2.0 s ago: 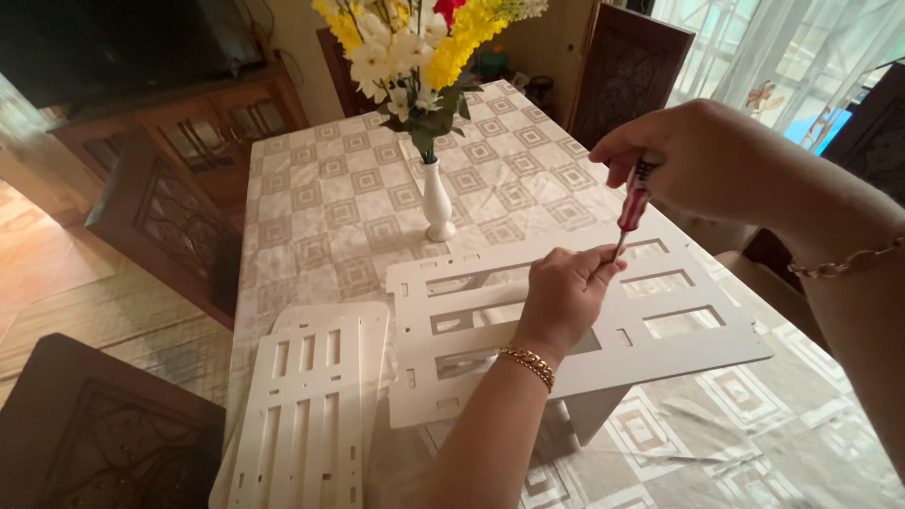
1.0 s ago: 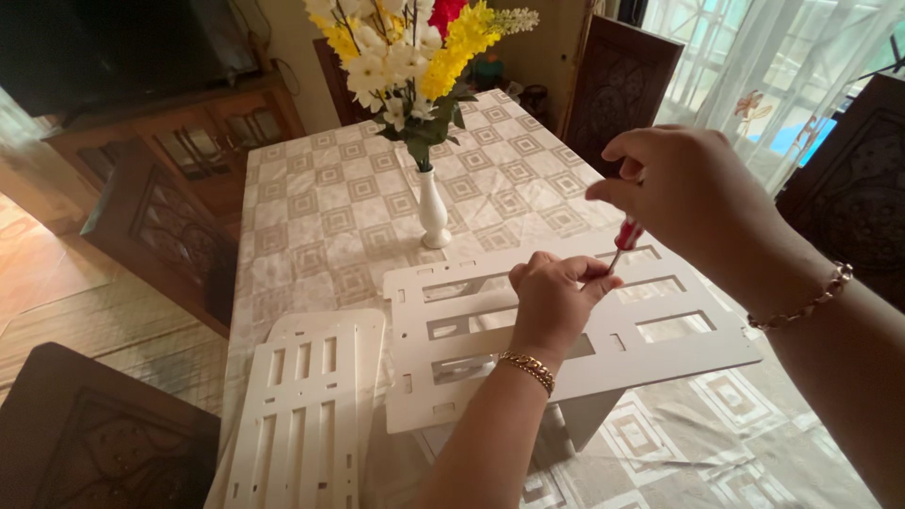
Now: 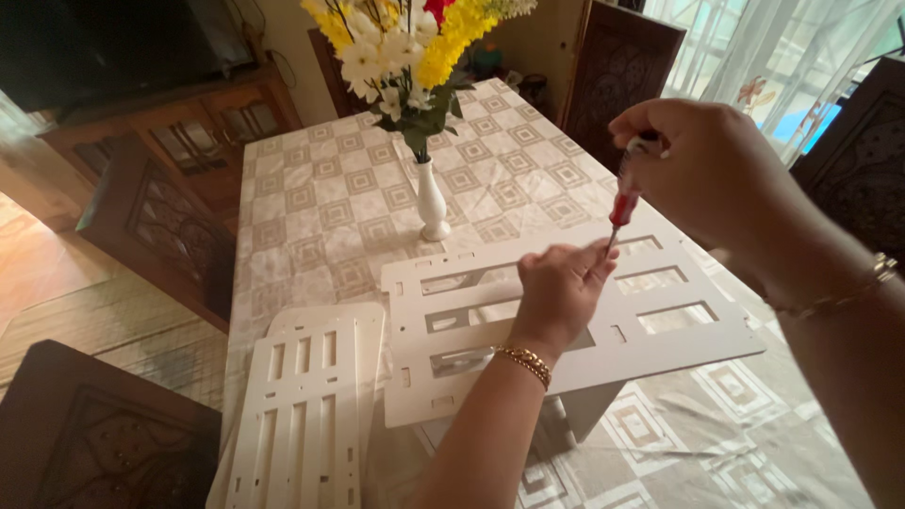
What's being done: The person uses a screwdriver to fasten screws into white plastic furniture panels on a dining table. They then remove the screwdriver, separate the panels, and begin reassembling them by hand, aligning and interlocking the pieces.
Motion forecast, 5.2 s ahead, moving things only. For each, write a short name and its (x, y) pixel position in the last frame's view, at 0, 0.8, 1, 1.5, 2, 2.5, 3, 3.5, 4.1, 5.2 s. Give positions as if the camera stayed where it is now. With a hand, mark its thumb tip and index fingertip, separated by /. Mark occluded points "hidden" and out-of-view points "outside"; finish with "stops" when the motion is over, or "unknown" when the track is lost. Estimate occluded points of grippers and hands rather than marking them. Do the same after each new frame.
screwdriver with stars-and-stripes handle: (622, 208) (616, 216) (615, 214) (627, 216) (627, 223) (641, 171) (592, 193) (476, 289) (463, 332) (469, 355)
left hand: (618, 264)/(615, 253) (613, 269)/(606, 262) (614, 265)/(605, 261) (614, 289)/(606, 274) (598, 295)/(587, 293) (332, 407)/(326, 411) outside (310, 455)/(310, 451) (470, 352)/(462, 299) (483, 365)/(486, 351)
right hand: (627, 165)/(622, 131) (600, 186)/(635, 135) (605, 188)/(623, 147) (615, 185)/(626, 138) (644, 188)/(634, 121) (701, 141)/(732, 87) (637, 161)/(659, 118) (488, 250)/(472, 220) (467, 302)/(443, 256) (454, 237)/(477, 287)

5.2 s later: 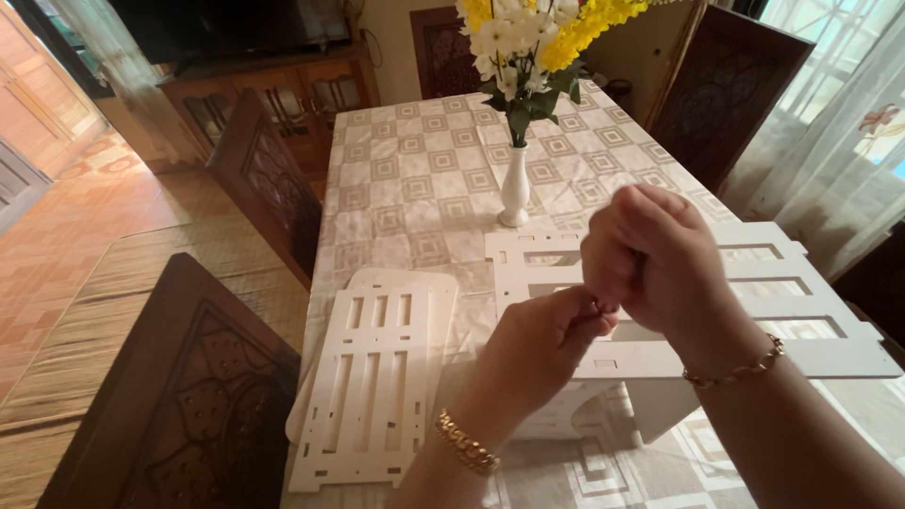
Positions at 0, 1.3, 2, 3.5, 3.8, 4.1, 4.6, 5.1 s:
screwdriver with stars-and-stripes handle: (607, 303) (596, 271) (610, 270) (590, 267) (600, 271) (605, 274) (604, 275) (614, 281)
left hand: (612, 317)/(611, 307) (608, 288)/(602, 287) (621, 271)/(632, 242) (622, 296)/(604, 274) (620, 296)/(598, 283) (624, 308)/(612, 297) (627, 307)/(613, 295) (572, 359)/(567, 330)
right hand: (622, 183)/(635, 234) (610, 248)/(547, 219) (631, 232)/(591, 201) (591, 231)/(603, 213) (576, 250)/(597, 214) (601, 248)/(591, 219) (619, 251)/(588, 227) (611, 264)/(596, 213)

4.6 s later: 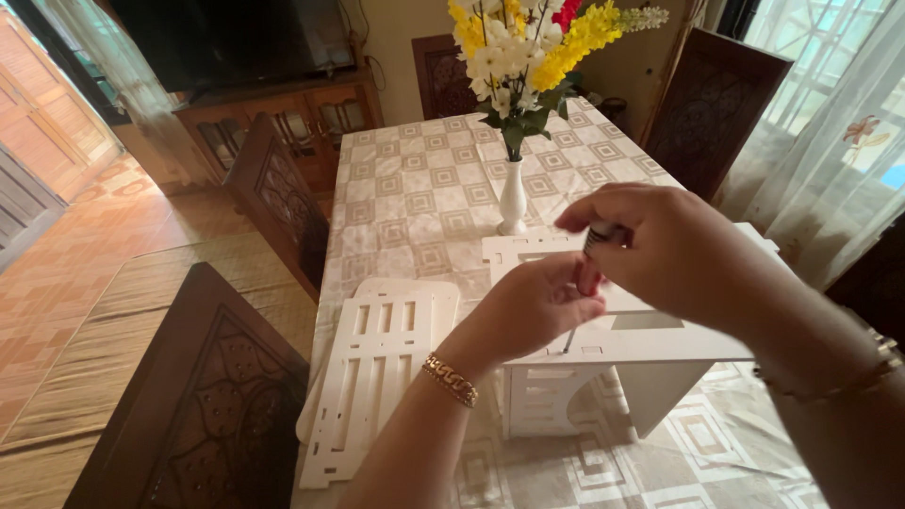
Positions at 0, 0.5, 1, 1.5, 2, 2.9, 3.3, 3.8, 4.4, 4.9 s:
screwdriver with stars-and-stripes handle: (588, 277) (595, 281) (594, 291) (611, 278) (595, 287) (592, 290) (590, 282) (591, 290) (593, 285) (584, 280)
left hand: (609, 306)/(597, 296) (565, 359)/(559, 333) (567, 357)/(551, 356) (571, 358)/(570, 335) (589, 321)/(596, 304) (590, 326)/(584, 314) (578, 306)/(585, 292) (602, 312)/(586, 295) (593, 313)/(586, 293) (571, 365)/(567, 351)
right hand: (599, 255)/(573, 235) (591, 265)/(578, 221) (611, 285)/(554, 238) (628, 262)/(603, 223) (607, 267)/(592, 244) (561, 251)/(602, 211) (604, 251)/(571, 211) (566, 244)/(584, 215) (573, 254)/(601, 219) (583, 258)/(598, 184)

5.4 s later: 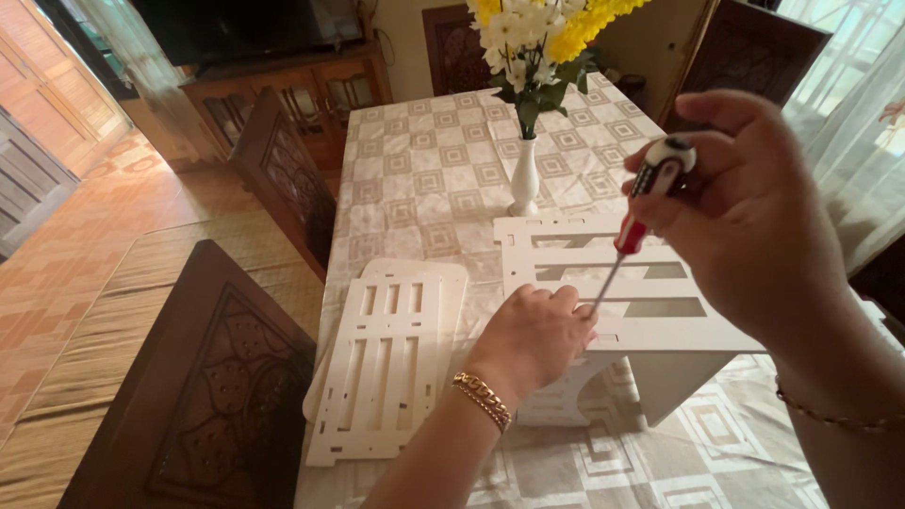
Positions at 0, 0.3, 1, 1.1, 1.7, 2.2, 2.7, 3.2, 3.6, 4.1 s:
screwdriver with stars-and-stripes handle: (632, 230) (639, 208) (588, 214) (571, 221) (551, 221) (534, 220) (533, 213) (532, 209) (527, 216) (526, 205)
left hand: (594, 338)/(572, 330) (489, 387)/(472, 397) outside/(402, 497) outside/(397, 493) (496, 274)/(496, 253) (533, 259)/(532, 248) (543, 243)/(541, 240) (548, 226)/(549, 216) (562, 229)/(541, 222) (551, 221)/(547, 219)
right hand: (642, 197)/(677, 117) (666, 182)/(714, 118) (613, 194)/(627, 150) (585, 191)/(589, 158) (556, 202)/(562, 160) (524, 200)/(540, 162) (509, 182)/(519, 154) (530, 194)/(510, 163) (507, 189)/(521, 152) (527, 194)/(504, 140)

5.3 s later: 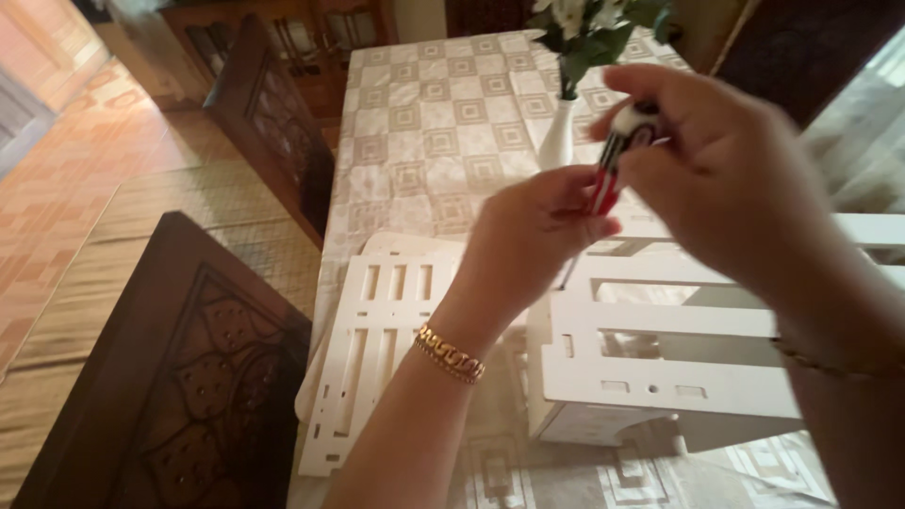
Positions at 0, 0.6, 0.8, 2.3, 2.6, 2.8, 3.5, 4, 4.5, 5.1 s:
screwdriver with stars-and-stripes handle: (602, 191) (592, 205) (602, 192) (603, 196) (594, 199) (605, 199) (597, 201) (683, 124) (719, 105) (666, 119)
left hand: (620, 219)/(610, 181) (616, 228)/(600, 196) (614, 230)/(612, 196) (610, 221)/(605, 173) (608, 270)/(579, 240) (566, 296)/(565, 275) (566, 286)/(553, 281) (571, 260)/(546, 292) (385, 487)/(387, 481) (398, 488)/(388, 484)
right hand: (605, 150)/(608, 93) (594, 164)/(595, 120) (618, 156)/(611, 82) (618, 157)/(611, 63) (602, 161)/(621, 108) (624, 161)/(621, 103) (605, 163)/(593, 93) (749, 114)/(754, 86) (799, 79)/(783, 87) (687, 75)/(697, 30)

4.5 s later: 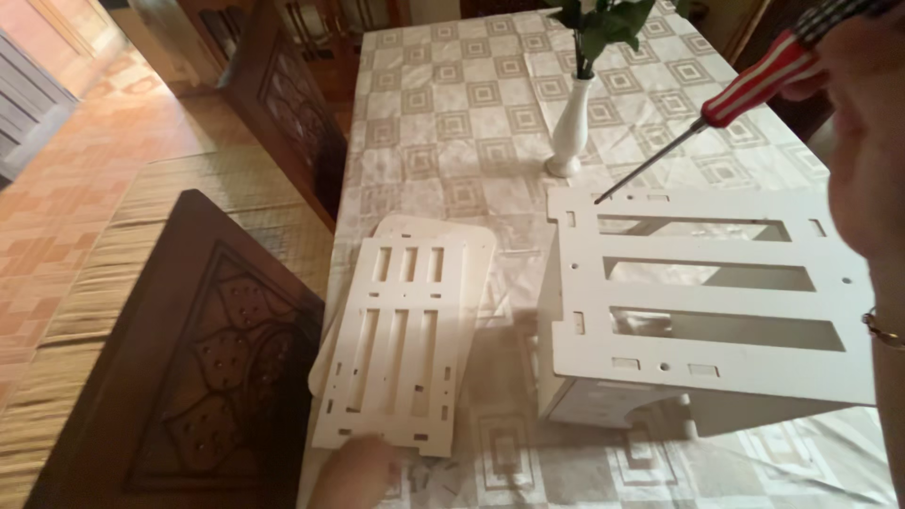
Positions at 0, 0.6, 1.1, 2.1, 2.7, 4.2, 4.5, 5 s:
screwdriver with stars-and-stripes handle: (749, 88) (692, 102) (712, 112) (695, 107) (690, 106) (680, 117) (685, 113) (678, 120)
left hand: (393, 471)/(394, 466) (406, 472)/(396, 468) (565, 206)/(550, 206) (663, 172)/(666, 156) (659, 174)/(657, 162) (666, 178)/(642, 178) (654, 172)/(662, 157) (661, 177)/(650, 170)
right hand: (838, 59)/(820, 68) (717, 55)/(730, 6) (735, 71)/(740, 27) (725, 61)/(733, 8) (689, 63)/(735, 10) (660, 92)/(724, 10) (710, 87)/(744, 8) (677, 113)/(703, 44)

